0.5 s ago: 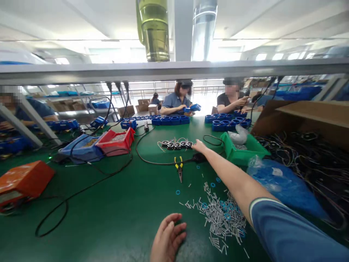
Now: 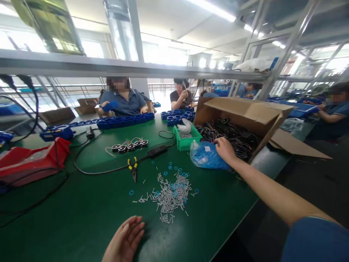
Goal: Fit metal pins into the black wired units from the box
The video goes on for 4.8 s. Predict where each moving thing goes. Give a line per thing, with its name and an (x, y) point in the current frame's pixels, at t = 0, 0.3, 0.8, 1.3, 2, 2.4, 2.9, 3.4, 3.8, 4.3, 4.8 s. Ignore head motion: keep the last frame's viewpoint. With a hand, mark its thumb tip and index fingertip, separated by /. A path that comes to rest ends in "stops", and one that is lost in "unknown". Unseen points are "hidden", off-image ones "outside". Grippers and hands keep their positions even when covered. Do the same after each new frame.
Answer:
black wired unit: hidden hidden (210, 147) outside (129, 241) (125, 232) (129, 233) (123, 239) (124, 240) (129, 234) (126, 231)
small blue ring: hidden hidden hidden hidden (156, 195) (131, 236) (131, 236) hidden hidden hidden hidden
left hand: (131, 224)/(134, 219) (132, 225)/(135, 218) (141, 232)/(145, 225) (104, 244)/(114, 231) (126, 237)/(129, 227) (131, 238)/(127, 220) (138, 248)/(126, 215) (131, 237)/(128, 220) (126, 238)/(127, 222) (134, 239)/(133, 218) (124, 232)/(125, 224)

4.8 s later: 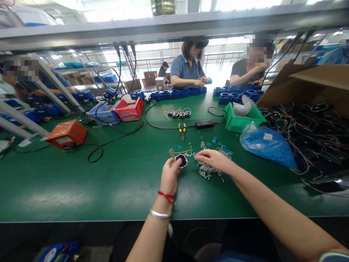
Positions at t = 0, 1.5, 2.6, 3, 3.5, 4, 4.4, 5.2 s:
black wired unit: (182, 161) (176, 159) (179, 161) (174, 160) (175, 162) (172, 163) (177, 165) (182, 167)
left hand: (181, 160)/(181, 157) (175, 159)/(177, 156) (182, 162)/(182, 158) (175, 160)/(176, 158) (173, 160)/(176, 158) (170, 160)/(175, 158) (175, 160)/(181, 159) (180, 161)/(187, 160)
right hand: (198, 159)/(196, 161) (196, 165)/(192, 161) (190, 164)/(188, 165) (197, 175)/(194, 171) (193, 177)/(189, 173) (185, 177)/(187, 179) (191, 159)/(188, 156) (193, 161)/(188, 160)

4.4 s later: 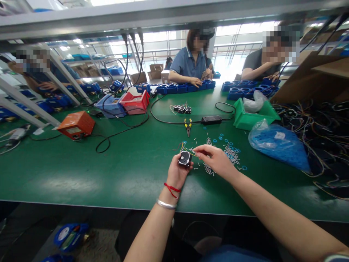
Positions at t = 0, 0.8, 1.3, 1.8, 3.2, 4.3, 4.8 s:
black wired unit: (185, 159) (190, 162) (181, 157) (189, 161) (192, 122) (193, 107) (193, 107)
left hand: (181, 154)/(186, 154) (186, 156)/(193, 156) (179, 153)/(184, 151) (186, 155)/(191, 157) (175, 146)/(177, 146) (291, 145)/(286, 142) (320, 131)/(320, 118)
right hand: (198, 155)/(194, 151) (200, 156)/(195, 155) (197, 165)/(194, 161) (200, 156)/(197, 156) (188, 124)/(191, 119) (245, 141)/(241, 139) unknown

